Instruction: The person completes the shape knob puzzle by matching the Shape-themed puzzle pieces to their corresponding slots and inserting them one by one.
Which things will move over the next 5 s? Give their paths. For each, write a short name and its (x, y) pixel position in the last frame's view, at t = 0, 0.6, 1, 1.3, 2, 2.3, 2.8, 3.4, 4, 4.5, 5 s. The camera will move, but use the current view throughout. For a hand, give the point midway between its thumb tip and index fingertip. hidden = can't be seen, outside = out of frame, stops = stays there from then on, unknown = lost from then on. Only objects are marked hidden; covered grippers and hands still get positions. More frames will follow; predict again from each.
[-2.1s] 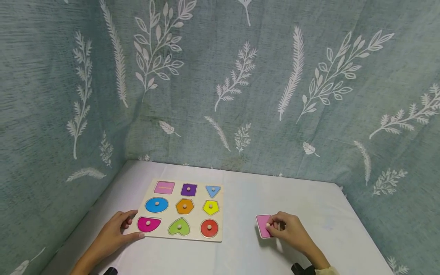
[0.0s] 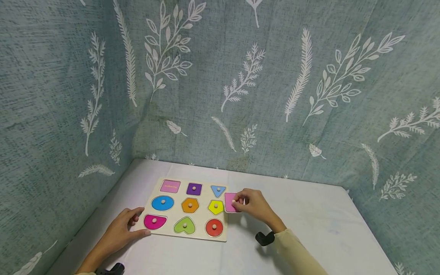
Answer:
pink rectangular knob puzzle piece: (233, 202) (221, 200) (211, 196) (205, 195) (194, 195) (188, 193) (180, 190) (180, 194) (176, 190) (173, 187) (172, 187)
right hand: (228, 203) (216, 200) (207, 197) (201, 196) (190, 194) (184, 193) (176, 190) (175, 194) (172, 191) (169, 187) (168, 187)

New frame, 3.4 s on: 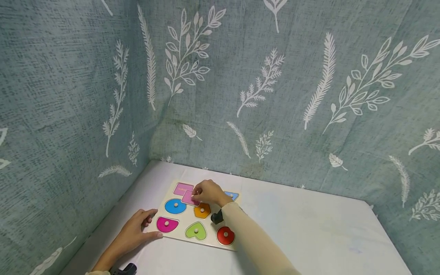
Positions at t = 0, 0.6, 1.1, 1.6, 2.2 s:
pink rectangular knob puzzle piece: (192, 198) (189, 193) (186, 190) stops
right hand: (188, 197) (184, 194) (182, 190) stops

